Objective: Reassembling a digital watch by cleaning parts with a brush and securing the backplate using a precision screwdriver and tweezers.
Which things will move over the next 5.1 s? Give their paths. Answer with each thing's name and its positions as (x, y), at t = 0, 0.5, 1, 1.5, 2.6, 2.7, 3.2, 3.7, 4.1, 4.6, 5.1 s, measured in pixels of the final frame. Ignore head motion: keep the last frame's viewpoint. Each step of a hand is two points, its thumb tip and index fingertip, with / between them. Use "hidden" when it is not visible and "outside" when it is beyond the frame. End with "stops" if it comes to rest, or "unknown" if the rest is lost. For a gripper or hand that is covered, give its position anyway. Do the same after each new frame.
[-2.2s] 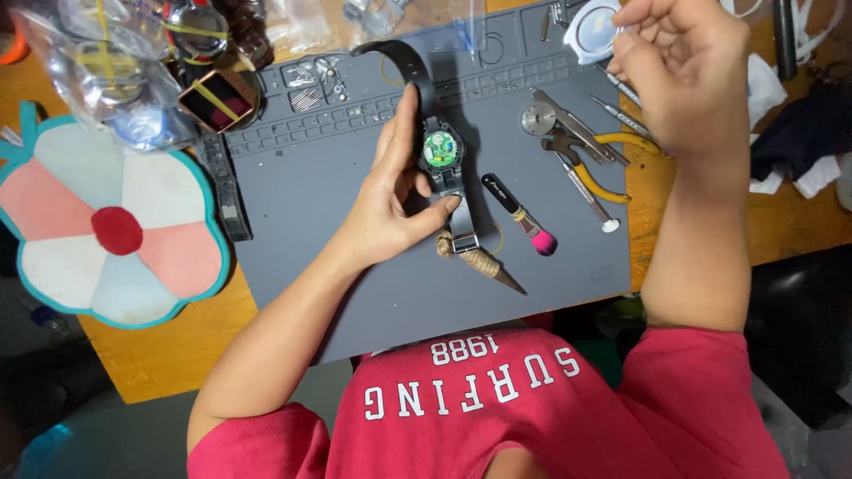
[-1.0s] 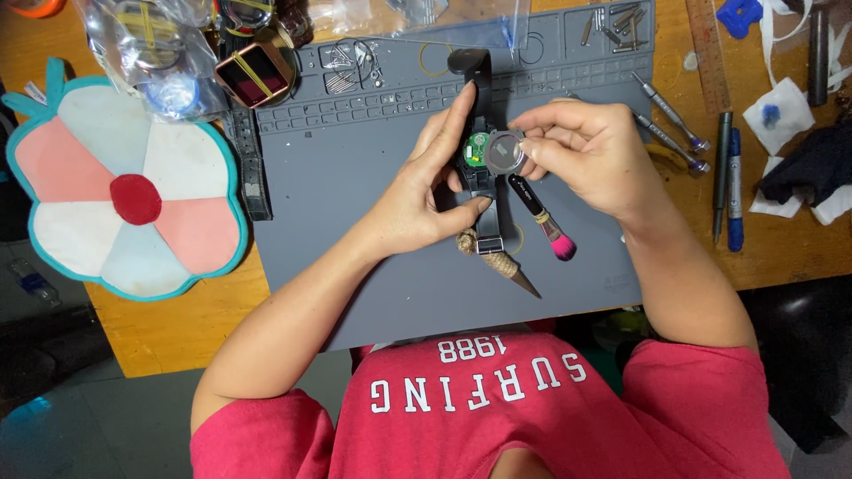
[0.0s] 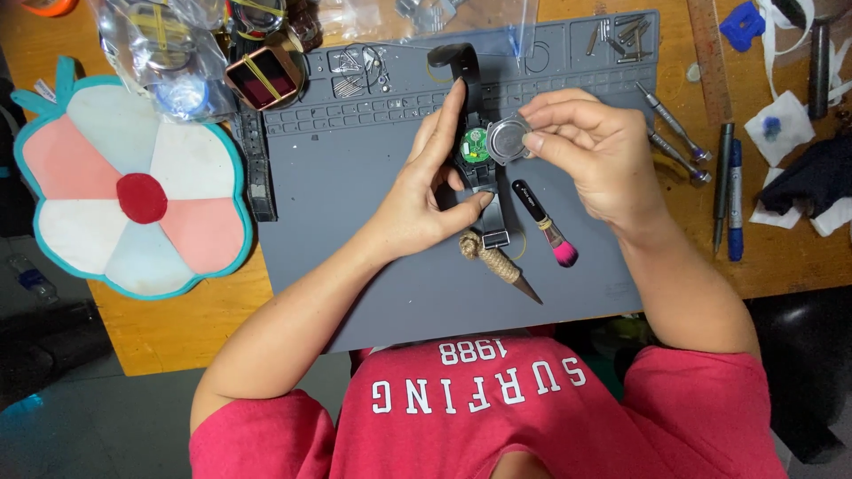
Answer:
black digital watch: (478, 145) (481, 144) (480, 147) (481, 149) (478, 147) (477, 147) (480, 147) (476, 150) (458, 129) (559, 174) (522, 223)
round metal watch backplate: (509, 140) (505, 142) (498, 148) (496, 148) (503, 141) (502, 141) (500, 143) (507, 139) (552, 128) (631, 121) (539, 159)
left hand: (486, 196)/(461, 88) (487, 198)/(468, 90) (488, 199)/(467, 88) (488, 199)/(470, 91) (489, 197)/(457, 87) (489, 196)/(457, 85) (488, 197)/(463, 90) (474, 171)/(463, 86) (467, 153)/(431, 80) (470, 205)/(475, 223) (513, 253)/(534, 200)
right hand: (527, 140)/(525, 126) (524, 136)/(521, 129) (514, 140)/(516, 143) (510, 141)/(515, 145) (518, 133)/(526, 140) (517, 134)/(525, 141) (514, 135)/(521, 142) (523, 133)/(529, 141) (562, 135)/(553, 139) (647, 113)/(626, 96) (564, 144)/(549, 148)

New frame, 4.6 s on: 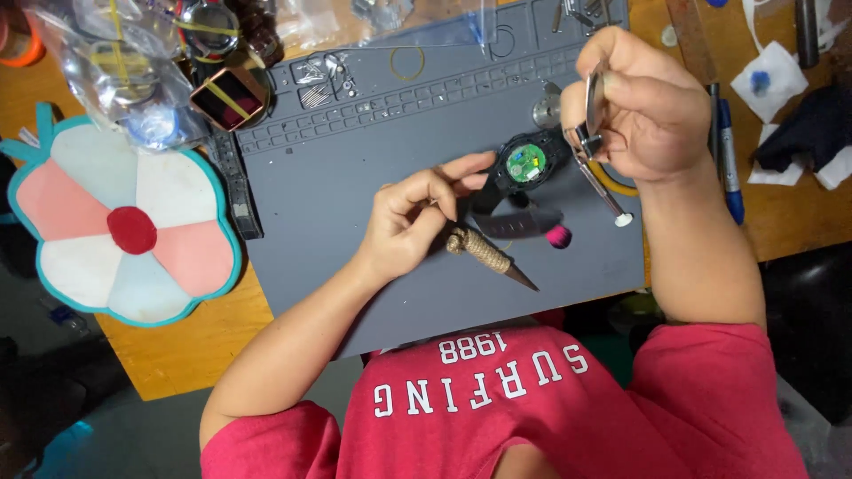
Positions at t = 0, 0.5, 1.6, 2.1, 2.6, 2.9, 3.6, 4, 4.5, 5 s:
black digital watch: (526, 162) (498, 215) (454, 145) (452, 145) (453, 145) (453, 147) (443, 151) stops
round metal watch backplate: (594, 100) (504, 149) (480, 134) (476, 138) (472, 140) (470, 141) (462, 149) stops
left hand: (442, 204)/(447, 222) (493, 247)/(509, 191) (477, 199)/(446, 104) (477, 199)/(445, 101) (477, 199)/(446, 101) (475, 196)/(443, 101) (434, 160)/(431, 124) (435, 153)/(437, 122) (435, 153)/(433, 120) (430, 158)/(432, 129)
right hand: (608, 89)/(585, 75) (526, 132)/(514, 137) (496, 124)/(504, 125) (491, 127)/(498, 131) (486, 128)/(495, 134) (483, 132)/(491, 135) (483, 140)/(483, 143) (485, 141)/(485, 143) (485, 138)/(485, 140) (481, 144)/(480, 144)

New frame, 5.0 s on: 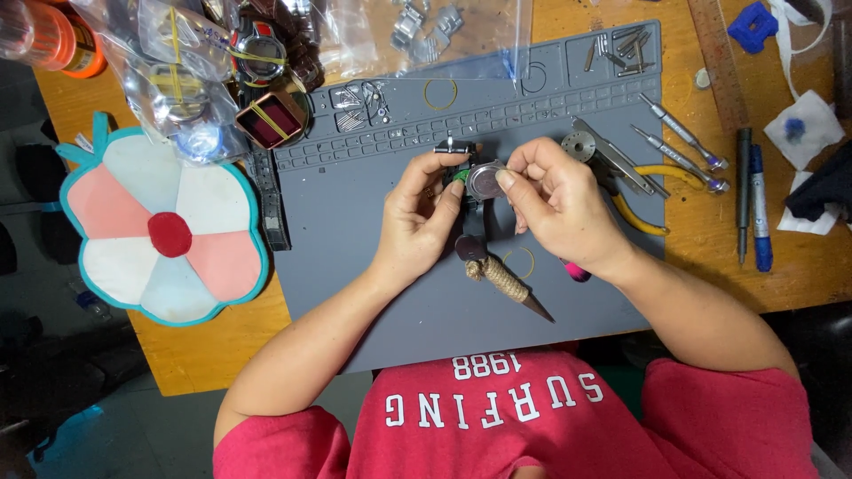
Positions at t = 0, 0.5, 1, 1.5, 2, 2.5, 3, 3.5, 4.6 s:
black digital watch: (471, 180) (476, 184) (479, 183) (477, 186) (470, 208) (466, 202) (466, 187) (470, 196) (486, 186)
round metal watch backplate: (487, 181) (486, 186) (486, 183) (481, 185) (472, 210) (470, 204) (463, 189) (466, 195) (480, 187)
left hand: (457, 187)/(461, 161) (455, 185)/(473, 156) (476, 227)/(476, 142) (474, 219)/(469, 141) (450, 243)/(470, 155) (451, 241)/(468, 159) (458, 213)/(477, 152) (447, 191)/(478, 157) (466, 199)/(474, 147)
right hand: (508, 178)/(506, 177) (504, 180)/(503, 179) (508, 176)/(506, 176) (500, 177)/(497, 177) (500, 222)/(509, 212) (491, 212)/(495, 196) (488, 207)/(494, 181) (493, 201)/(492, 204) (510, 171)/(502, 172)

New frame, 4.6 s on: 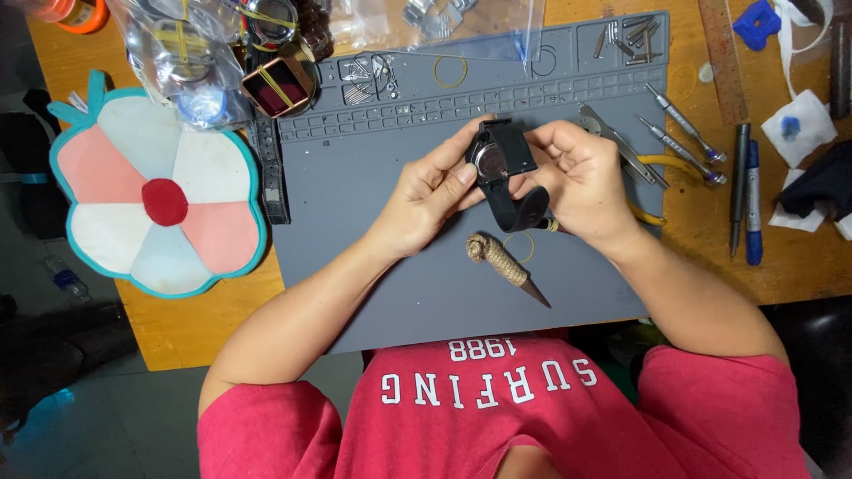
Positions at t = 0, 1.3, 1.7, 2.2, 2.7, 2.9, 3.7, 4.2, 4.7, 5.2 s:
black digital watch: (495, 161) (489, 155) (481, 157) (485, 175) (471, 192) (470, 186) (469, 182) (479, 179) stops
round metal watch backplate: (490, 161) (476, 154) (495, 156) (471, 172) (470, 190) (469, 185) (470, 181) (479, 178) stops
left hand: (475, 172)/(486, 121) (477, 175)/(479, 113) (476, 172)/(477, 116) (473, 188)/(453, 139) (487, 223)/(477, 170) (492, 238)/(471, 164) (499, 245)/(467, 139) (500, 244)/(470, 131) (500, 242)/(465, 128) (500, 242)/(464, 128)
right hand: (520, 146)/(512, 148) (522, 148)/(513, 149) (516, 149)/(510, 152) (502, 168)/(492, 164) (506, 178)/(490, 173) (586, 97)/(585, 91) (567, 93)/(557, 91) (567, 93)/(559, 84) (573, 102)/(575, 108) (553, 143)/(556, 145)

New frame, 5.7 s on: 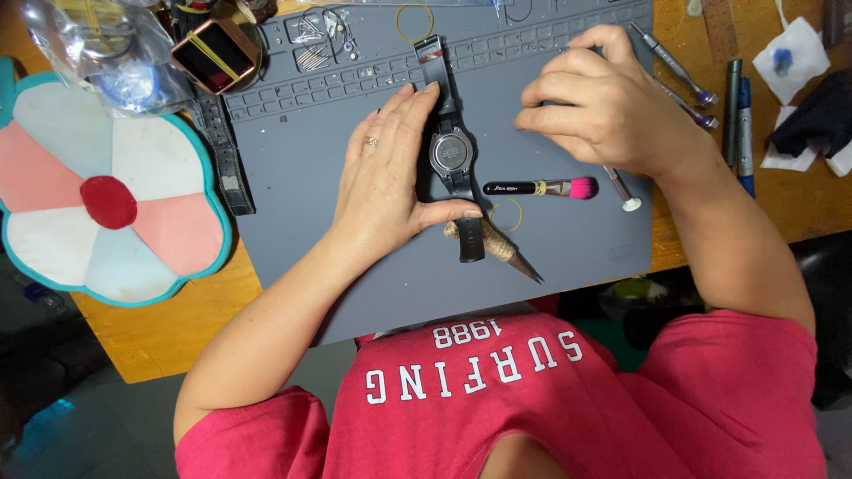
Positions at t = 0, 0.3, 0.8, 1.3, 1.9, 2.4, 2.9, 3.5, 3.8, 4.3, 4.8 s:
black digital watch: (451, 152) (447, 151) (442, 153) (444, 154) (444, 157) (442, 160) (440, 162) (442, 160) (445, 159) (452, 152) (471, 155)
round metal watch backplate: (451, 152) (447, 151) (442, 153) (444, 154) (444, 157) (442, 159) (440, 160) (442, 160) (445, 159) (452, 152) (471, 155)
left hand: (483, 218)/(430, 91) (485, 216)/(425, 94) (478, 215)/(426, 95) (478, 215)/(429, 98) (483, 219)/(429, 101) (482, 222)/(431, 103) (481, 222)/(429, 103) (479, 220)/(430, 103) (482, 217)/(431, 102) (483, 215)/(440, 116) (493, 221)/(454, 104)
right hand: (531, 111)/(525, 121) (521, 105)/(519, 123) (462, 120)/(465, 128) (465, 122)/(470, 129) (458, 124)/(460, 133) (460, 126)/(463, 134) (456, 130)/(459, 135) (458, 133)/(463, 138) (459, 137)/(457, 132) (798, 28)/(794, 15) outside

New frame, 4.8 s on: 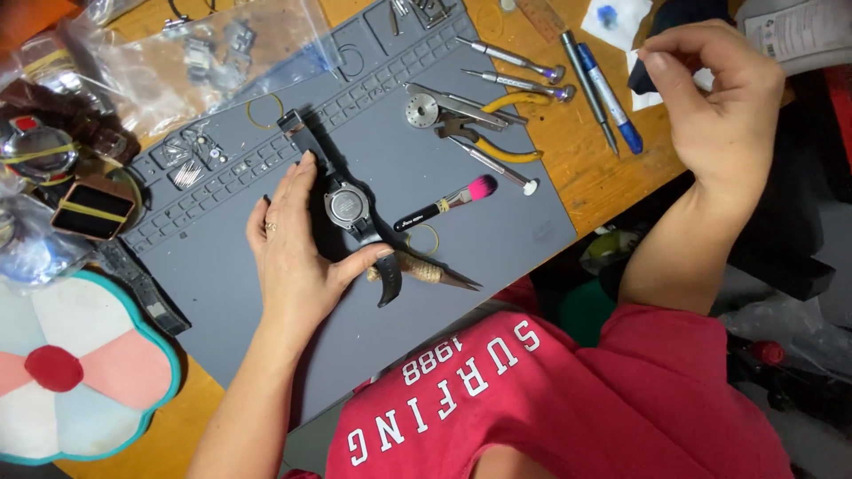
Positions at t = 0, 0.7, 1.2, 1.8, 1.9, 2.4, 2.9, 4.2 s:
silver precision screwdriver with purple cap: (518, 84) (518, 84) (518, 84) (518, 82) (520, 83) (522, 77) (382, 113) (350, 169)
dark gray pen-shaped screwdriver: (590, 93) (572, 70) (573, 29) (544, 58) stops
left hand: (392, 254)/(313, 168) (395, 246)/(313, 156) (390, 250)/(308, 161) (392, 249)/(311, 160) (394, 249)/(314, 162) (392, 249)/(311, 165) (386, 250)/(312, 168) (383, 251)/(325, 183)
right hand: (655, 47)/(648, 43) (589, 101)/(598, 85) (572, 52)/(585, 48) (550, 111)/(566, 89) (556, 105)/(568, 96) (475, 110)/(469, 89) (369, 119)/(338, 97) (343, 175)/(309, 164)

